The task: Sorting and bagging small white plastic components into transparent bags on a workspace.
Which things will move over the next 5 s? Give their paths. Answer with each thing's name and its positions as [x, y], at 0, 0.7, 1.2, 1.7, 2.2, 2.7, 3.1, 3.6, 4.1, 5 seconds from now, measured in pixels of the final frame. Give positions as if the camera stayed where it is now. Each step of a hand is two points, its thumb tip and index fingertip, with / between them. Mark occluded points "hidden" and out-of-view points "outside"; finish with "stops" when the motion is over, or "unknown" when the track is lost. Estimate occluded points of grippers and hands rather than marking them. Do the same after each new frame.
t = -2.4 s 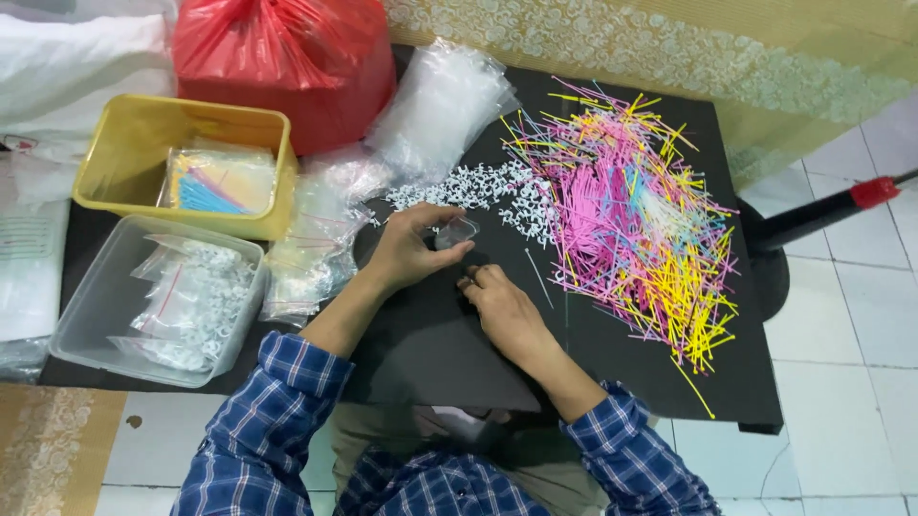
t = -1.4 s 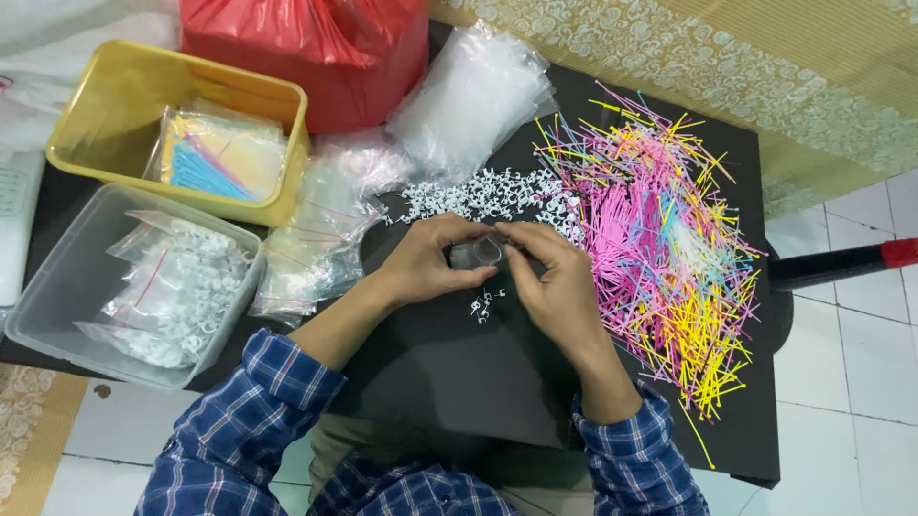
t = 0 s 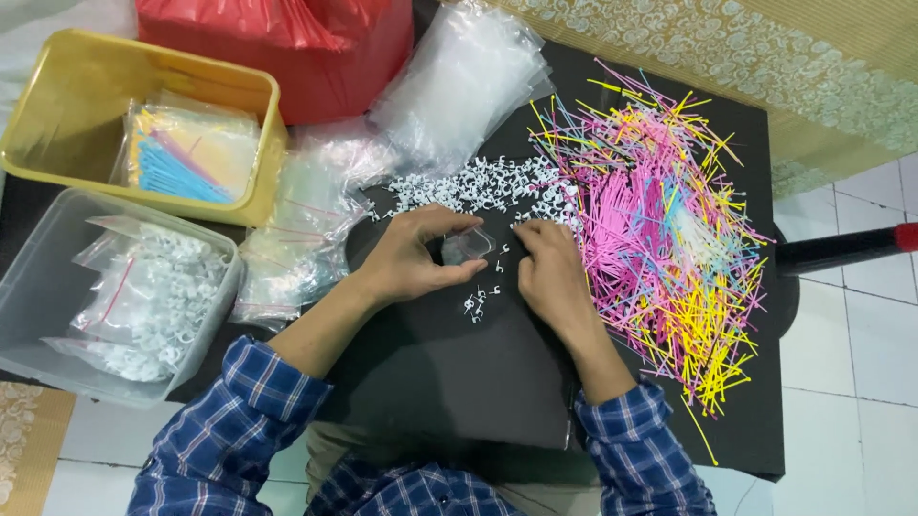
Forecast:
left hand: [480, 265]/[482, 224] [479, 265]/[483, 223] [482, 270]/[482, 226] [485, 273]/[486, 230] [485, 275]/[487, 231] [481, 273]/[484, 229] [481, 277]/[485, 229] [491, 286]/[494, 239] [490, 277]/[492, 233] [487, 275]/[489, 231]
right hand: [534, 258]/[512, 231] [468, 319]/[472, 290] [489, 329]/[492, 273] [508, 320]/[486, 274] [516, 302]/[501, 257] [485, 321]/[460, 297] [485, 307]/[473, 308] [510, 273]/[505, 258] [512, 272]/[507, 255] [494, 308]/[483, 310]

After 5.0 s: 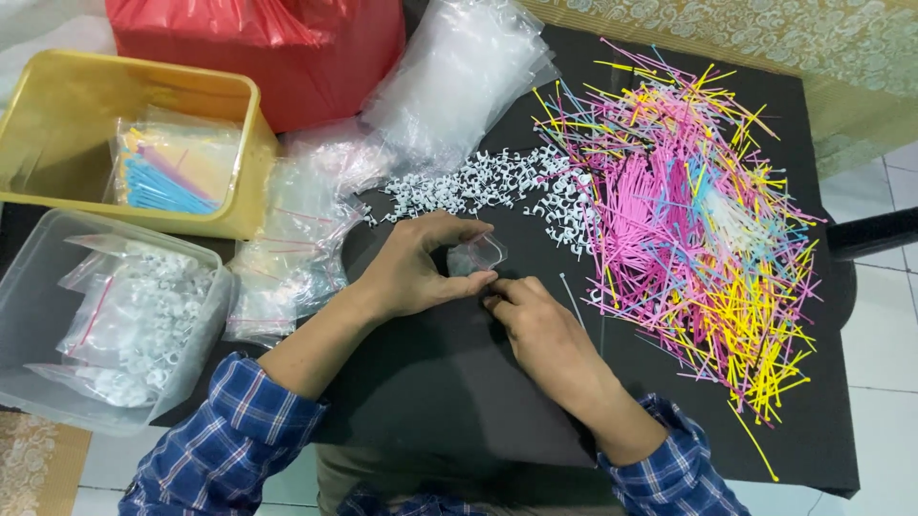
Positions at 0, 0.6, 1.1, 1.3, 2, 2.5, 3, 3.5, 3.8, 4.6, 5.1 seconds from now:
small clear zip bag: [475, 257] [477, 257] [480, 274] [489, 270] [482, 270] [487, 274] [450, 274] [125, 297] [153, 293] [131, 291] [131, 291]
left hand: [490, 276]/[490, 227] [491, 278]/[488, 228] [506, 297]/[507, 247] [508, 292]/[511, 244] [462, 259]/[467, 235] [460, 254]/[470, 231] [424, 267]/[435, 235] [54, 310]/[39, 256] [171, 301]/[119, 253] [413, 258]/[424, 221] [445, 252]/[462, 226]
right hand: [502, 313]/[491, 316] [506, 305]/[500, 300] [512, 278]/[501, 265] [532, 262]/[523, 251] [505, 272]/[500, 267] [477, 304]/[487, 239] [446, 305]/[446, 261] [122, 349]/[81, 286] [298, 295]/[288, 263] [463, 245]/[453, 221] [479, 241]/[467, 223]

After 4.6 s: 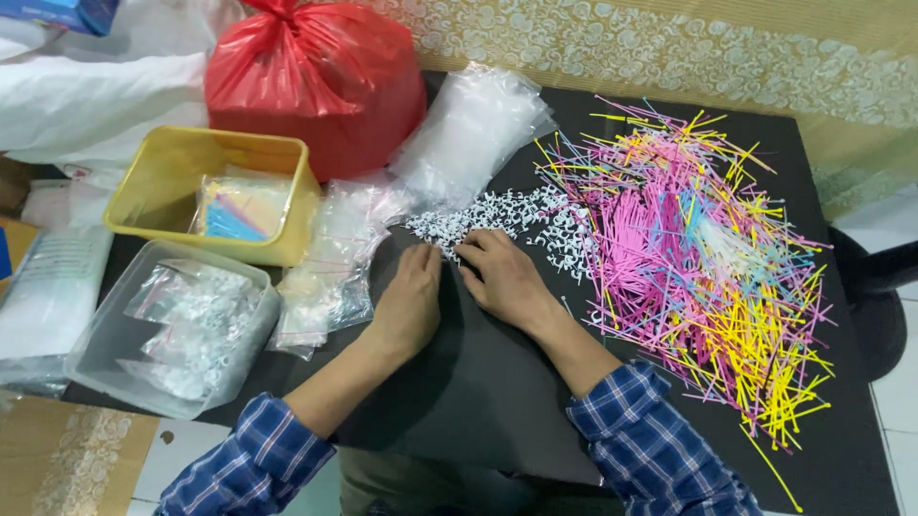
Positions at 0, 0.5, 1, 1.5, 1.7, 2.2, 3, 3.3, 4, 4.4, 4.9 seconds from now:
left hand: [423, 282]/[433, 249] [450, 275]/[466, 253] [439, 267]/[452, 251] [435, 261]/[447, 238] [436, 264]/[449, 243] [439, 262]/[453, 239] [440, 271]/[462, 250] [434, 266]/[454, 244] [434, 266]/[454, 239] [441, 273]/[460, 258] [434, 263]/[453, 246]
right hand: [464, 268]/[456, 247] [478, 264]/[468, 248] [493, 257]/[469, 239] [494, 263]/[467, 239] [499, 260]/[470, 246] [497, 262]/[469, 244] [513, 245]/[490, 226] [503, 252]/[477, 229] [493, 260]/[471, 250] [496, 259]/[474, 245] [493, 254]/[470, 241]

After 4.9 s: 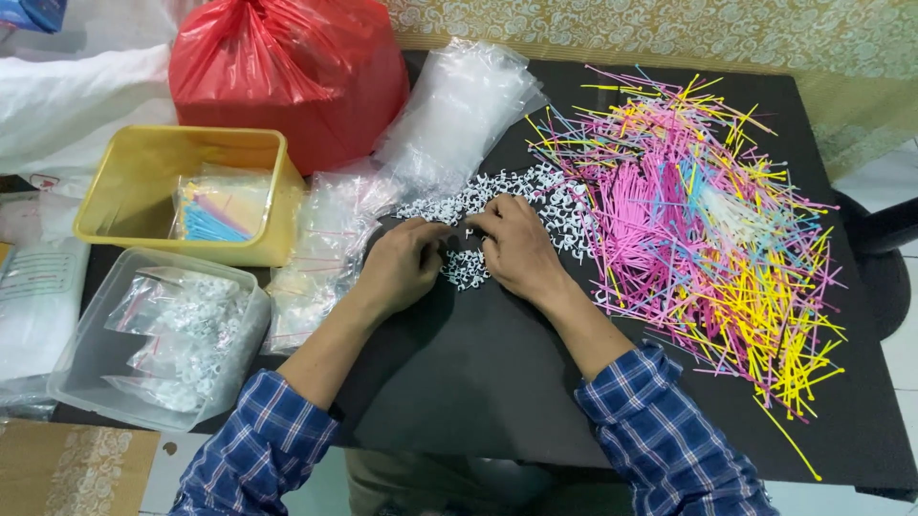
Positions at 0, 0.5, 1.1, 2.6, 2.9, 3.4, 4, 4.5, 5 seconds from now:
bunch of small white plastic clips: [463, 268] [463, 268] [463, 268] [473, 268] [473, 268] [473, 273] [472, 278] [474, 287] [474, 287]
left hand: [432, 251]/[452, 232] [424, 249]/[443, 222] [423, 252]/[441, 221] [460, 298]/[468, 251] [445, 296]/[454, 255] [466, 313]/[460, 245] [466, 301]/[465, 263] [358, 238]/[341, 218] [356, 197]/[366, 187]
right hand: [493, 238]/[468, 225] [485, 240]/[459, 228] [485, 239]/[458, 222] [504, 272]/[478, 240] [503, 284]/[479, 238] [499, 314]/[485, 246] [488, 297]/[483, 259] [484, 279]/[479, 256] [484, 271]/[479, 252]

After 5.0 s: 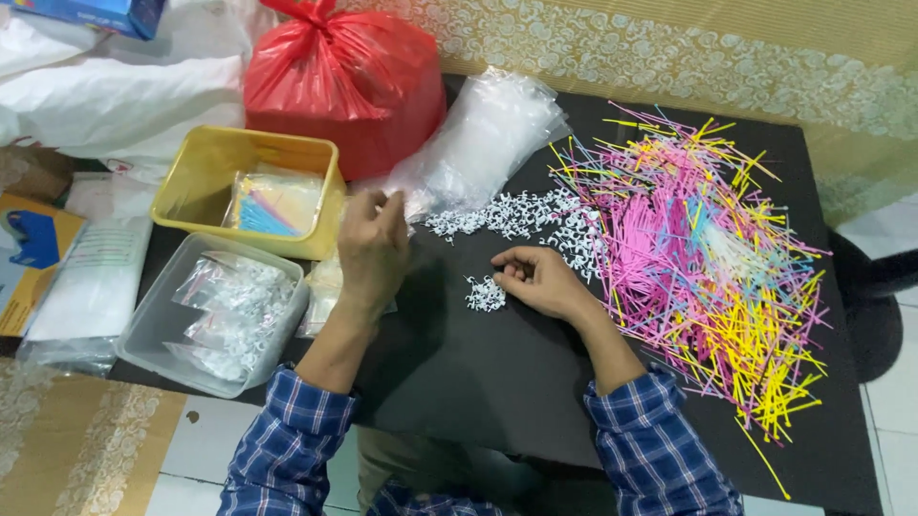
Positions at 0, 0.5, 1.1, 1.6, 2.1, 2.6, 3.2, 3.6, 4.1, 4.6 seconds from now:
small clear zip bag: [397, 205] [487, 259] [494, 268] [479, 261] [453, 241] [462, 249] [462, 258] [468, 267] [465, 270] [459, 255]
left hand: [393, 206]/[403, 199] [498, 278]/[498, 251] [512, 303]/[514, 235] [497, 282]/[489, 239] [475, 255]/[461, 220] [485, 271]/[475, 231] [484, 281]/[475, 238] [493, 291]/[485, 248] [488, 295]/[480, 247] [484, 273]/[473, 235]
right hand: [498, 281]/[495, 263] [506, 251]/[496, 251] [506, 249]/[480, 259] [494, 259]/[500, 233] [453, 311]/[459, 284] [495, 322]/[482, 302] [502, 294]/[494, 283] [492, 274]/[486, 253] [486, 264]/[471, 249] [464, 320]/[467, 296]

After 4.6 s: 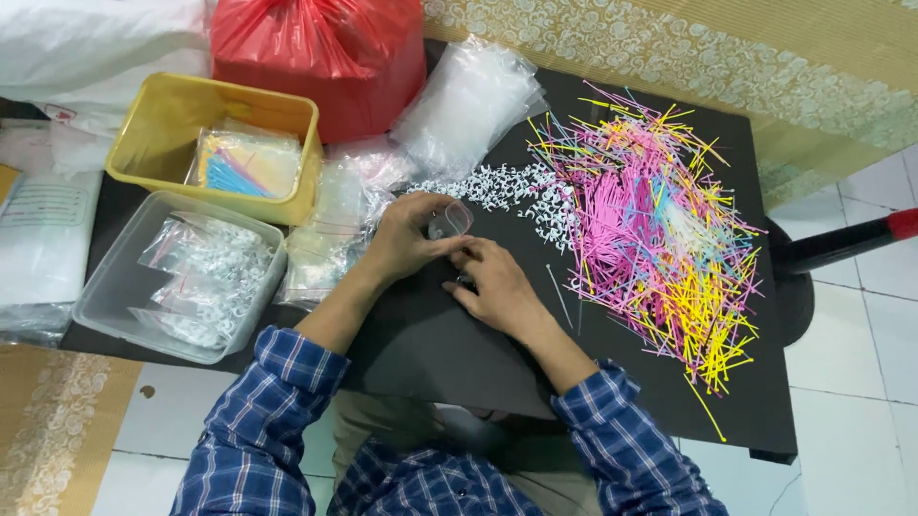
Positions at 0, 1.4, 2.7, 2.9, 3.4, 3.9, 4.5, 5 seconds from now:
left hand: [474, 240]/[464, 202] [475, 252]/[467, 214] [479, 242]/[468, 206] [479, 245]/[471, 206] [479, 253]/[473, 213] [482, 253]/[473, 214] [478, 248]/[471, 210] [485, 253]/[477, 216]
right hand: [451, 286]/[453, 264] [498, 253]/[492, 241] [494, 286]/[479, 277] [491, 285]/[482, 281] [503, 254]/[501, 243] [508, 234]/[499, 222] [491, 272]/[484, 263] [496, 280]/[484, 277]

